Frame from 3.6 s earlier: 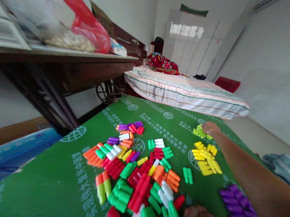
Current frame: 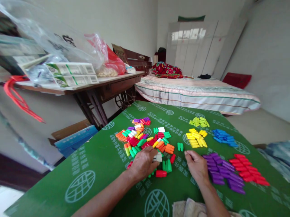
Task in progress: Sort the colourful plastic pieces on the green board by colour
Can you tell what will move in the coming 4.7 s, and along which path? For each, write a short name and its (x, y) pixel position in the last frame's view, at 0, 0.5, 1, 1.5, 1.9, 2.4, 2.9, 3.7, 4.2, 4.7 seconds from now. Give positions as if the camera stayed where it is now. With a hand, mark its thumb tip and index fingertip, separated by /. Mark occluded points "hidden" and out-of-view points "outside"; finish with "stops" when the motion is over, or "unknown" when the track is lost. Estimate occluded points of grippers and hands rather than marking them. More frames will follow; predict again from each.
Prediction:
white plastic piece: (158, 157) (157, 150) (156, 133) (145, 141) (149, 143) stops
white ridged plastic piece: (132, 133) (132, 133) (132, 133) (132, 133) (132, 133) (132, 133) (132, 133) (133, 138) (130, 134) (150, 130)
orange plastic piece: (119, 134) (119, 134) (119, 134) (119, 134) (119, 134) hidden hidden (113, 143) stops
left hand: (156, 162)/(157, 159) (157, 154)/(157, 152) (156, 136)/(155, 135) (145, 145)/(146, 142) (140, 144)/(141, 143) (121, 139)/(123, 140) (125, 142)/(127, 134) (130, 142)/(132, 138) (129, 135)/(130, 138) (132, 139)/(132, 134)

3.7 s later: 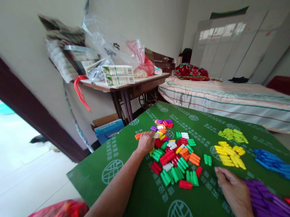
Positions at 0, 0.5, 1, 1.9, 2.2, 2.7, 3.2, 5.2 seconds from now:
white ridged plastic piece: (156, 136) (154, 131) (173, 130) stops
green plastic piece cluster: (158, 155) (158, 155) (158, 155) (158, 155) (158, 155) (158, 155) (157, 148) (204, 120)
left hand: (154, 139)/(155, 136) (154, 133)/(155, 135) (156, 137)/(156, 132) (152, 146)/(160, 139) (153, 156)/(164, 148) (156, 159)/(161, 153) (158, 155)/(159, 146) (199, 120)/(200, 116)

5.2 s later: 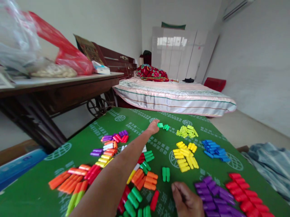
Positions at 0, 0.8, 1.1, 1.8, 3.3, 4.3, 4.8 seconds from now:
green plastic piece: (149, 156) (151, 157) (158, 138) (162, 130) hidden hidden hidden
left hand: (160, 127)/(160, 123) (150, 163)/(151, 155) (158, 143)/(156, 138) (162, 137)/(160, 135) (167, 137)/(163, 135) (157, 137)/(156, 136) (142, 172)/(149, 168)

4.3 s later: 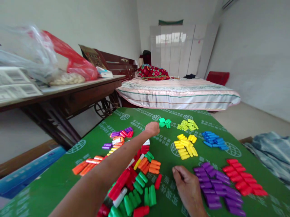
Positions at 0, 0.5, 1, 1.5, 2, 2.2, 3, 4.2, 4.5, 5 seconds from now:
green plastic piece: (149, 157) (150, 159) (155, 141) (157, 122) (157, 122) (157, 122) (157, 122) (157, 122) (157, 122) hidden
green plastic piece: hidden hidden hidden hidden (140, 144) (140, 144) (140, 143) (138, 145) (139, 137) (154, 126)
left hand: (158, 131)/(157, 131) (146, 160)/(152, 157) (154, 146)/(152, 144) (156, 123)/(153, 122) (156, 124)/(154, 124) (146, 134)/(144, 133) (136, 150)/(137, 145) (138, 151)/(137, 146) (137, 143)/(139, 137) (154, 128)/(152, 127)

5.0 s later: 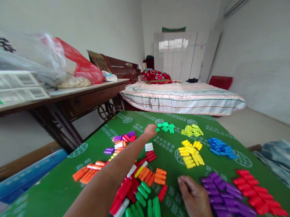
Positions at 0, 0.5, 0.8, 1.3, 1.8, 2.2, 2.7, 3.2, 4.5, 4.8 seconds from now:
green plastic piece: (154, 207) (154, 207) (154, 207) (154, 207) (160, 210) outside outside outside (169, 133) (170, 132)
left hand: (157, 132)/(155, 131) (160, 129)/(158, 128) (155, 135)/(154, 134) (151, 201)/(150, 196) outside/(161, 201) outside outside outside (169, 137)/(166, 134) (170, 135)/(167, 133)

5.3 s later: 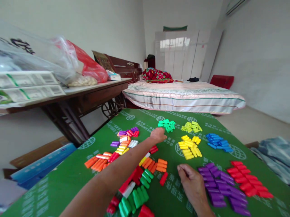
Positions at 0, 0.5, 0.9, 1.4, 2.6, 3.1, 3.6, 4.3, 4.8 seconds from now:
green plastic piece: (140, 196) (140, 196) (145, 200) (150, 190) (168, 124) hidden hidden hidden hidden
green three-bar plastic piece: (146, 178) (146, 178) (146, 178) (146, 178) (146, 178) (146, 178) (149, 181) (151, 188) (151, 192)
left hand: (166, 138)/(163, 136) (139, 184)/(139, 181) outside/(142, 202) (145, 200)/(147, 193) (169, 125)/(167, 123) (148, 148)/(147, 148) (148, 195)/(146, 182) (147, 202)/(156, 179) (146, 204)/(155, 183)

